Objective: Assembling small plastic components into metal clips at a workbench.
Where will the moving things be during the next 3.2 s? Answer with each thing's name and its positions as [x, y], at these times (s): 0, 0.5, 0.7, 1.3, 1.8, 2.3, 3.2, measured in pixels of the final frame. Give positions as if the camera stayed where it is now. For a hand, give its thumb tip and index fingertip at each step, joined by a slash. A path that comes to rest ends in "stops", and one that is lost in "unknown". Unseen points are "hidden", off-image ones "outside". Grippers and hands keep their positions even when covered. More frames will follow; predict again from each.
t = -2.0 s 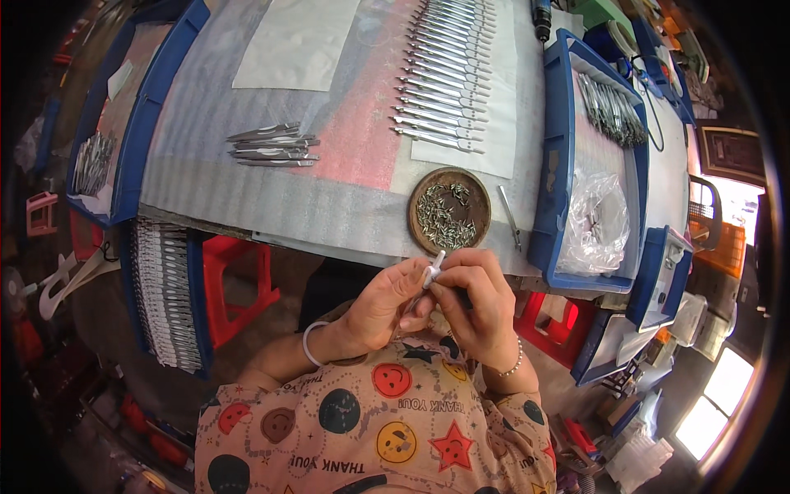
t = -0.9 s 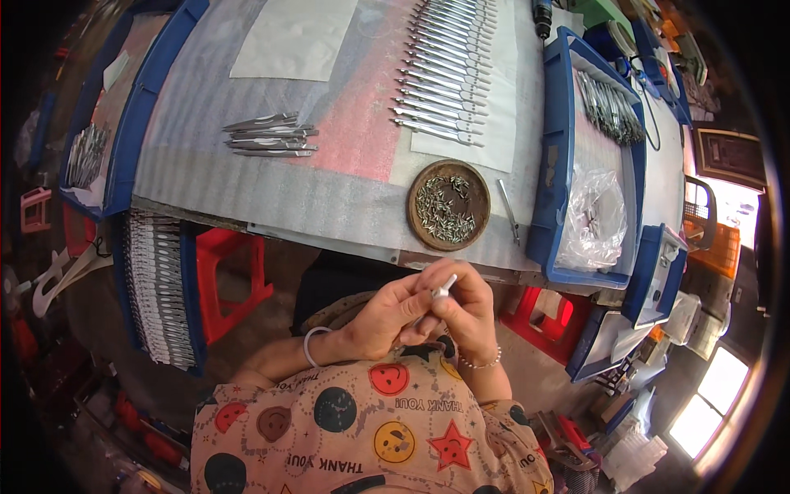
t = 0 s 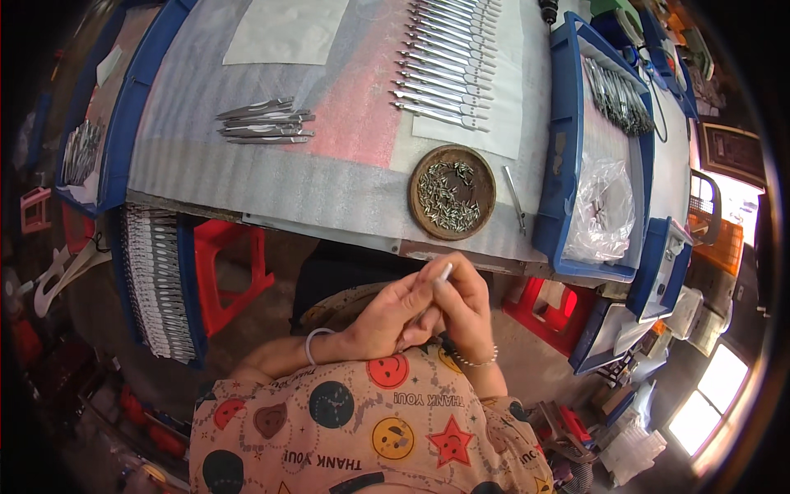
metal clip with white plastic tip: [432, 293] [428, 296] [415, 278] [409, 272] [414, 269] [420, 274] [430, 288]
left hand: [430, 284]/[450, 285] [417, 275]/[443, 290] [405, 261]/[428, 283] [400, 252]/[425, 275] [403, 252]/[432, 267] [409, 250]/[433, 269] [423, 264]/[449, 281]
right hand: [437, 284]/[430, 279] [458, 254]/[454, 242] [469, 217]/[475, 200] [473, 205]/[475, 202] [454, 267]/[458, 256] [441, 265]/[444, 250] [468, 229]/[458, 224]

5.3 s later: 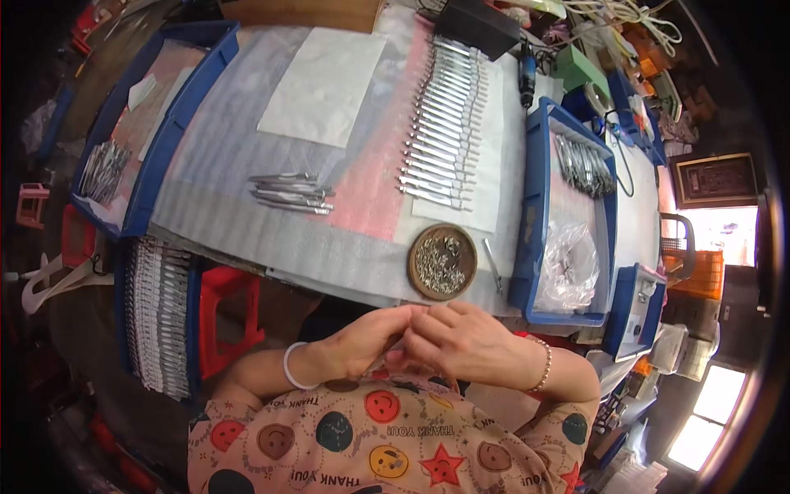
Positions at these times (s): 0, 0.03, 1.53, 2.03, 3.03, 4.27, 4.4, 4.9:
tapered metal clip arm: hidden hidden hidden hidden hidden [393, 328] [392, 336] [392, 357]
left hand: [417, 310]/[435, 319] [417, 310]/[435, 319] [350, 259]/[350, 238] [348, 264]/[357, 252] [297, 174]/[300, 164] [383, 337]/[381, 327] [383, 344]/[382, 326] [393, 352]/[390, 351]
right hand: [431, 355]/[421, 336] [430, 355]/[422, 338] [482, 70]/[482, 62] [488, 136]/[489, 126] [418, 353]/[414, 339] [430, 304]/[420, 303] [418, 317]/[408, 317] [401, 326]/[395, 329]

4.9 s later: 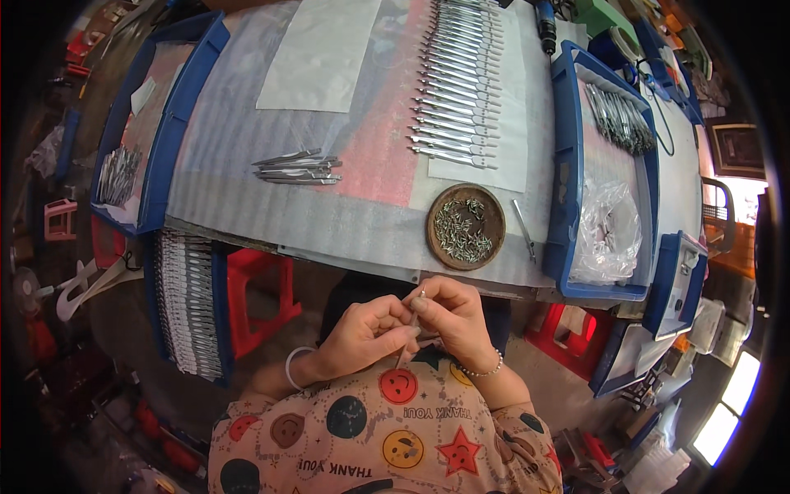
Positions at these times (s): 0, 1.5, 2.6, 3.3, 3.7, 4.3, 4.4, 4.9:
tapered metal clip arm: [409, 336] [402, 316] [424, 308] [417, 328] [424, 326] [439, 320] [440, 320] [460, 313]
slim metal clip arm: [523, 230] [524, 215] [434, 305] [421, 328] [428, 327] [442, 321] [443, 321] [463, 314]
left hand: [410, 331]/[408, 329] [398, 324]/[403, 316] [423, 317]/[423, 309] [426, 321]/[422, 317] [437, 311]/[435, 307] [456, 300]/[452, 301] [456, 300]/[452, 301] [472, 289]/[472, 293]
right hand: [416, 302]/[411, 305] [528, 228]/[531, 206] [431, 311]/[432, 300] [433, 300]/[434, 304] [443, 278]/[447, 288] unknown

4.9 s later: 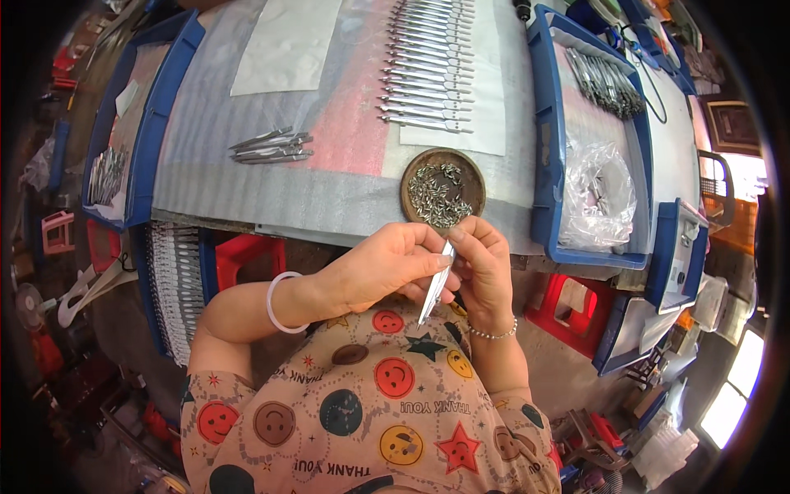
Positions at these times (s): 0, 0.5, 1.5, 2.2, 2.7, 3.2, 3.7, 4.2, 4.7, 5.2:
tapered metal clip arm: [436, 284] [451, 286] [460, 292] [449, 304] [442, 304] [443, 303] [436, 311] [442, 316] [444, 322] [435, 311]
slim metal clip arm: [439, 285] [455, 288] [462, 294] [452, 306] [445, 305] [446, 305] [439, 313] [445, 318] [447, 323] [437, 313]
white plastic tip: hidden hidden hidden hidden hidden [476, 283] [471, 291] [466, 300] [467, 303] [454, 292]
left hand: [445, 256]/[447, 262] [464, 253]/[466, 267] [473, 255]/[480, 282] [458, 276]/[472, 305] [449, 271]/[465, 304] [452, 281]/[464, 306] [447, 282]/[460, 308] [450, 285]/[463, 310] [453, 294]/[458, 320] [443, 278]/[459, 303]
right hand: [457, 231]/[459, 242] [479, 237]/[480, 248] [490, 265]/[487, 272] [580, 184]/[583, 183] [609, 182]/[613, 174] [488, 290]/[483, 272] [476, 297]/[467, 284] [518, 236]/[502, 248] [528, 237]/[513, 254] [488, 207]/[477, 224]

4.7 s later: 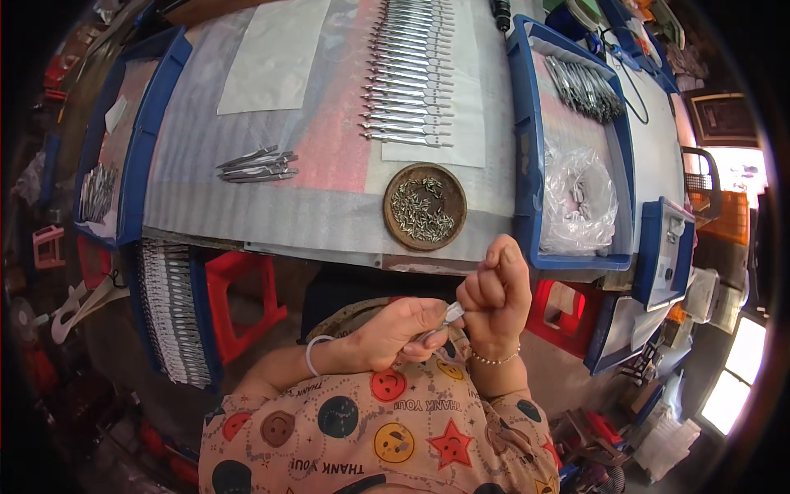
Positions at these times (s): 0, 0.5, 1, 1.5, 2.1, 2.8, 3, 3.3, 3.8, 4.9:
tapered metal clip arm: [433, 330] [423, 320] [415, 315] [411, 307] [406, 297] [389, 281] [387, 284] [391, 286] [397, 283] [402, 287]
slim metal clip arm: [436, 331] [426, 321] [418, 316] [414, 309] [409, 299] [392, 283] [390, 285] [393, 287] [400, 284] [404, 288]
white plastic tip: [454, 311] [441, 301] [431, 294] [422, 284] [416, 276] [402, 257] [401, 258] [404, 258] [411, 256] [415, 258]
left hand: [441, 303]/[447, 328] [431, 288]/[447, 311] [420, 281]/[438, 306] [411, 273]/[431, 298] [401, 265]/[422, 288] [380, 262]/[406, 277] [379, 262]/[407, 278] [384, 260]/[410, 277] [392, 258]/[416, 276] [399, 264]/[414, 276]
right hand: [511, 245]/[497, 262] [472, 218]/[461, 234] [448, 207]/[440, 225] [438, 196]/[432, 216] [427, 189]/[420, 210] [427, 217]/[428, 202] [428, 212]/[434, 207] [439, 211]/[444, 205] [443, 250]/[440, 240] [412, 277]/[421, 268]

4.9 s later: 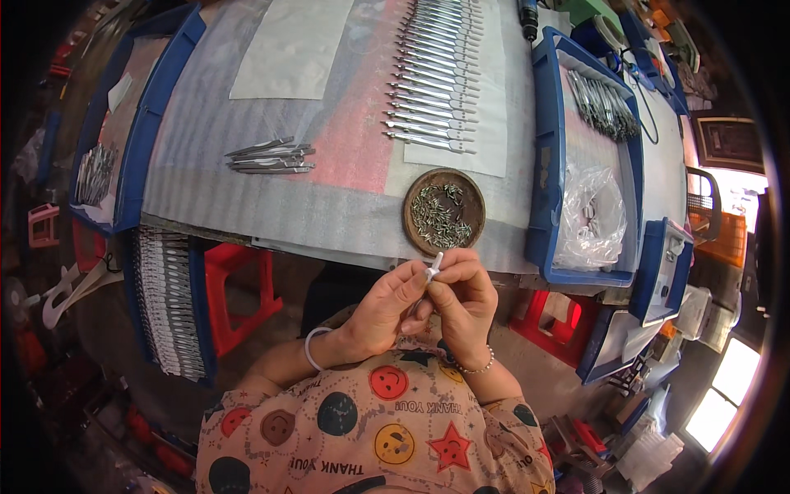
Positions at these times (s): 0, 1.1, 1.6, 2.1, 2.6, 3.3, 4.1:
white plastic tip: [434, 266] [441, 278] [430, 283] [424, 271] [429, 265] [427, 271] [435, 286]
left hand: [417, 271]/[431, 283] [426, 290]/[445, 287] [413, 281]/[433, 303] [409, 275]/[428, 293] [413, 265]/[435, 286] [411, 272]/[424, 284] [426, 282]/[441, 304]
right hand: [431, 285]/[441, 276] [438, 286]/[428, 285] [460, 250]/[464, 233] [462, 223]/[465, 218] [454, 265]/[460, 259] [434, 289]/[441, 281] [486, 220]/[471, 235]

